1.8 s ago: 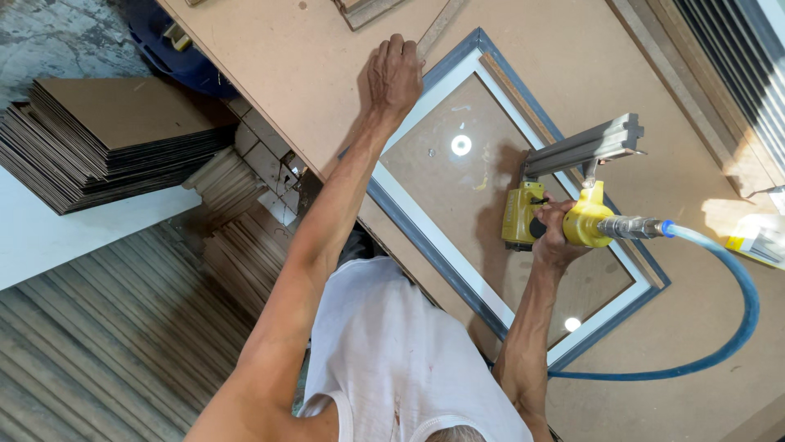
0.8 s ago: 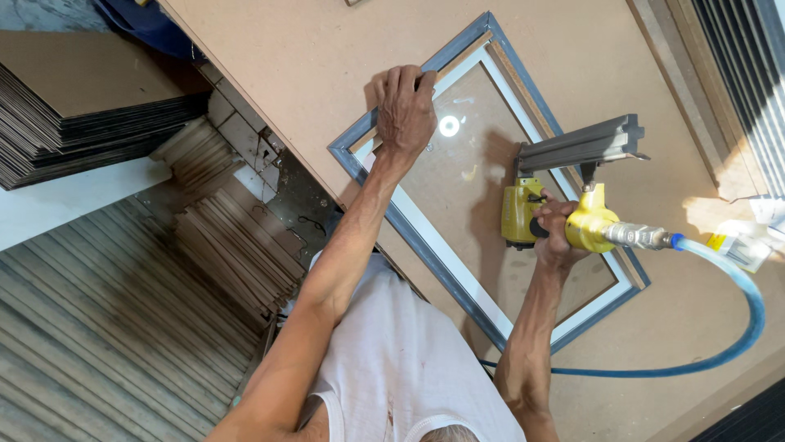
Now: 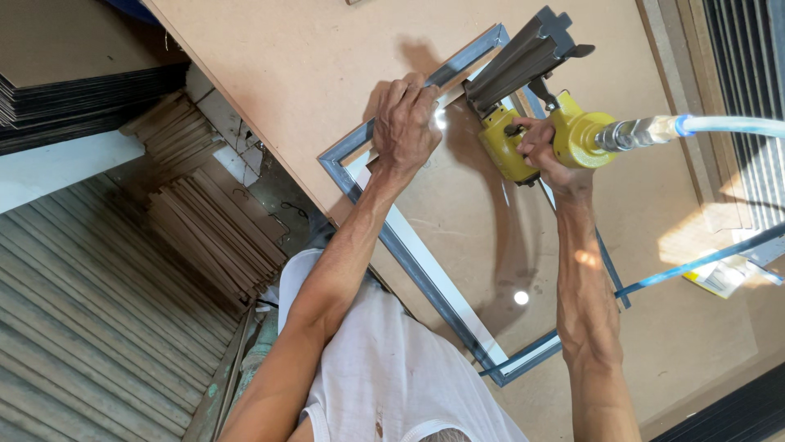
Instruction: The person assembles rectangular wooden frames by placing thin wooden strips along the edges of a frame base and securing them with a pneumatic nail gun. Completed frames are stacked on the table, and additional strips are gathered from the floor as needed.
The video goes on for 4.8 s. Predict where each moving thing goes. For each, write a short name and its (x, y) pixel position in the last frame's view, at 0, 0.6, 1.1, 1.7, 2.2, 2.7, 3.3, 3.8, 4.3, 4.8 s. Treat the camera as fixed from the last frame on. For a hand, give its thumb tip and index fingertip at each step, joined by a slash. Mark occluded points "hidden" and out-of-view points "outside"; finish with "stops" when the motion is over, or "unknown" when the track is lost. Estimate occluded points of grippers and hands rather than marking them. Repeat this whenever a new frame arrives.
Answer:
yellow pneumatic nail gun: (535, 110) (497, 148) (467, 158) (519, 244) (561, 420) (564, 408) (547, 420) (545, 433) (541, 421) (541, 421)
grey frame with glass pane: (476, 204) (476, 204) (476, 204) (485, 205) (517, 182) (733, 372) (504, 248) (498, 253) stops
short wooden strip: (423, 110) (424, 112) (422, 112) (423, 96) (605, 114) outside (562, 353) (551, 351) stops
long wooden strip: hidden hidden hidden hidden hidden hidden (664, 120) (627, 135) (574, 174) (529, 196)
left hand: (426, 108)/(432, 90) (404, 122)/(411, 109) (383, 138)/(383, 128) (377, 126)/(379, 106) (441, 1)/outside outside (550, 186)/(557, 177) (635, 140)/(640, 128) (557, 167)/(572, 165) (522, 192)/(534, 195)
right hand: (538, 144)/(540, 145) (503, 186)/(504, 177) (480, 188)/(476, 188) (512, 272)/(525, 264) (558, 421)/(565, 431) (560, 413)/(572, 421) (539, 425)/(547, 433) (538, 439)/outside (535, 426)/(541, 435) (539, 426)/(545, 433)

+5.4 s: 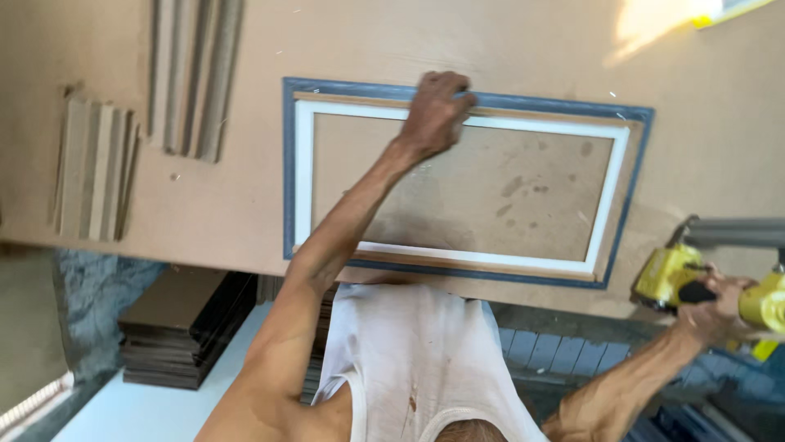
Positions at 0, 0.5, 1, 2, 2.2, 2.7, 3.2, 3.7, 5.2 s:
yellow pneumatic nail gun: (718, 270) (713, 246) (624, 192) (550, 182) (550, 175) (539, 177) (447, 158) (448, 168) (510, 130)
grey frame with glass pane: (459, 184) (453, 186) (443, 188) stops
short wooden strip: (619, 203) (621, 203) (626, 205) (636, 207) stops
left hand: (463, 111)/(472, 101) (496, 113)/(515, 110) (512, 119)/(514, 121) (479, 115)/(488, 113) (474, 116)/(480, 118) (483, 110)/(488, 117) (388, 99)/(395, 102) (398, 111)/(412, 105) (119, 168)/(83, 146)
right hand: (726, 274)/(758, 277) (710, 262)/(742, 258) (619, 204)/(633, 200) (541, 200)/(551, 195) (544, 194)/(555, 189) (532, 199)/(540, 189) (447, 173)/(453, 168) (446, 186)/(452, 181) (515, 142)/(531, 114)

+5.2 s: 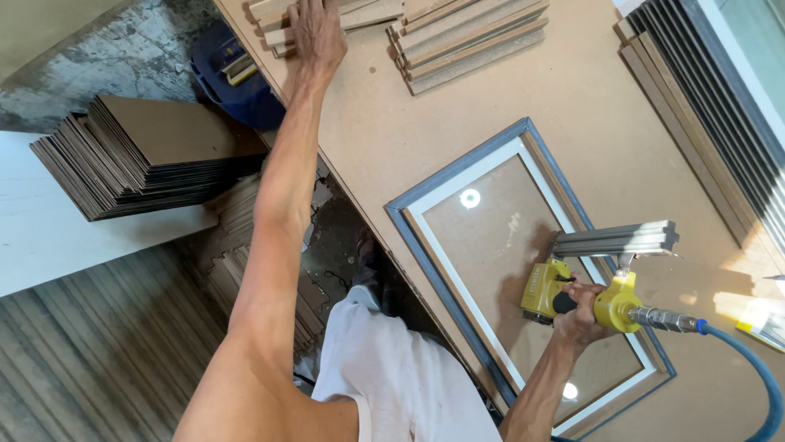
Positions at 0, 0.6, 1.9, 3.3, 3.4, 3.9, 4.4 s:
yellow pneumatic nail gun: (589, 280) (588, 278) (557, 192) (501, 216) (502, 216) (532, 260) outside
grey frame with glass pane: (530, 289) (530, 289) (530, 289) (530, 289) (530, 289) (522, 262) (524, 288)
short wooden strip: (619, 405) (619, 405) (619, 405) (619, 405) (619, 405) (620, 402) (614, 425)
short wooden strip: (334, 25) (431, 155) (467, 177) (468, 178) (468, 178) (469, 170) (444, 160)
left hand: (328, 23)/outside (426, 168)/(432, 154) (464, 183)/(468, 174) (436, 199)/(438, 192) (434, 201)/(437, 194) (431, 200)/(432, 197) (416, 186)/(418, 165)
right hand: (586, 291)/(613, 284) (576, 287)/(588, 286) (557, 221)/(565, 213) (514, 244)/(514, 238) (516, 244)/(515, 240) (534, 288)/(542, 281) outside

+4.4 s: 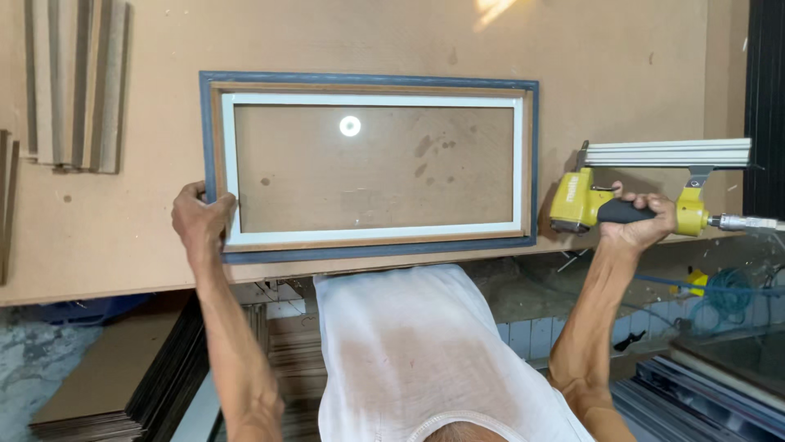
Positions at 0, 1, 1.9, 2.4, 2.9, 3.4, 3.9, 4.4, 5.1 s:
yellow pneumatic nail gun: (632, 190) hidden hidden hidden (597, 178) stops
grey frame with glass pane: (372, 167) (202, 94) outside outside hidden hidden hidden hidden hidden
grey frame with glass pane: hidden outside outside outside outside outside outside (346, 129) (346, 160)
short wooden strip: (527, 165) outside hidden hidden hidden hidden hidden hidden hidden
long wooden strip: (370, 90) outside outside outside hidden hidden hidden hidden hidden
short wooden strip: (217, 166) (53, 209) outside hidden hidden hidden hidden hidden hidden
left hand: (227, 206)/(210, 192) (29, 298)/outside outside outside (269, 183)/(268, 170) (327, 184)/(327, 174) (286, 82)/(282, 74) (170, 158)/(153, 147) (282, 36)/(273, 9)
right hand: (653, 201)/(653, 203) (412, 118)/(391, 116) outside outside outside outside outside (481, 232)/(485, 200) (609, 210)/(606, 207)

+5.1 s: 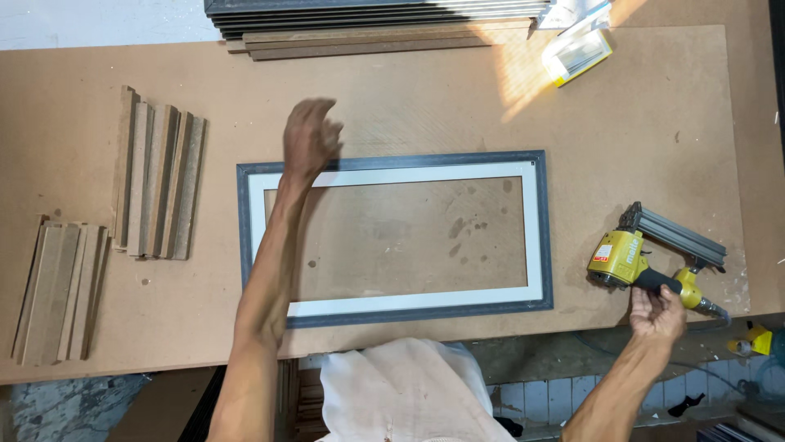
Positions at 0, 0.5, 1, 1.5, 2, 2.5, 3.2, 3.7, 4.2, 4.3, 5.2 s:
yellow pneumatic nail gun: (655, 259) (667, 247) (627, 220) (631, 220) (628, 224) (627, 225) (616, 223) (519, 198) (515, 199) (495, 200) (423, 206)
grey frame with glass pane: (396, 239) (396, 239) (396, 239) (396, 239) (396, 239) (399, 239) (393, 242) (376, 239) stops
long wooden strip: (374, 48) (374, 48) (374, 48) (405, 103) (412, 165) (390, 168) (397, 168) (385, 173) (386, 177) (385, 177) (395, 174)
pair of long wooden strips: (374, 36) (380, 47) (378, 83) (373, 69) stops
left hand: (337, 125)/(330, 104) (388, 66)/(374, 46) (373, 86)/(370, 76) (389, 116)/(391, 109) (391, 184)/(398, 175) (418, 178)/(429, 167) (427, 178)/(438, 174) (431, 179)/(439, 179) (432, 182)/(442, 178) (433, 180)/(442, 177) (410, 174)/(416, 174)
right hand: (667, 281)/(663, 278) (674, 270)/(685, 268) (615, 240)/(638, 233) (632, 229)/(651, 231) (631, 231)/(648, 230) (641, 231)/(665, 226) (636, 241)/(656, 232) (540, 229)/(546, 229) (536, 238)/(542, 236) (518, 242)/(525, 239) (464, 237)/(469, 229)

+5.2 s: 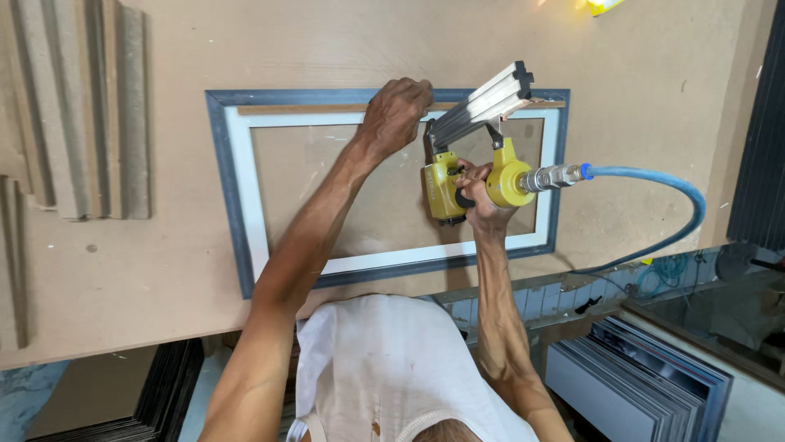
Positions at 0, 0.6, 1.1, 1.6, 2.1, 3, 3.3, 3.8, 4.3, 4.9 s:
yellow pneumatic nail gun: (476, 162) (399, 158) (424, 155) (426, 132) (398, 133) (305, 95) (293, 96) (303, 113) (302, 175) (339, 169)
long wooden strip: (402, 107) (410, 106) (413, 104) (391, 82) stops
short wooden strip: hidden hidden hidden (125, 84) (227, 176) (246, 173) (248, 174) (249, 170) (242, 176) (237, 172)
left hand: (410, 105)/(417, 106) (327, 104)/(336, 111) (317, 97)/(329, 93) (146, 105)/(122, 89) (243, 190)/(233, 178) (247, 181)/(233, 169) (251, 178)/(238, 170) (253, 183)/(239, 167) (260, 225)/(247, 216) (260, 225)/(246, 222)
right hand: (472, 183)/(480, 175) (400, 179)/(407, 169) (425, 171)/(433, 161) (434, 144)/(436, 143) (405, 139)/(407, 134) (340, 108)/(338, 109) (328, 109)/(326, 108) (338, 125)/(335, 125) (340, 182)/(333, 187) (375, 182)/(367, 182)

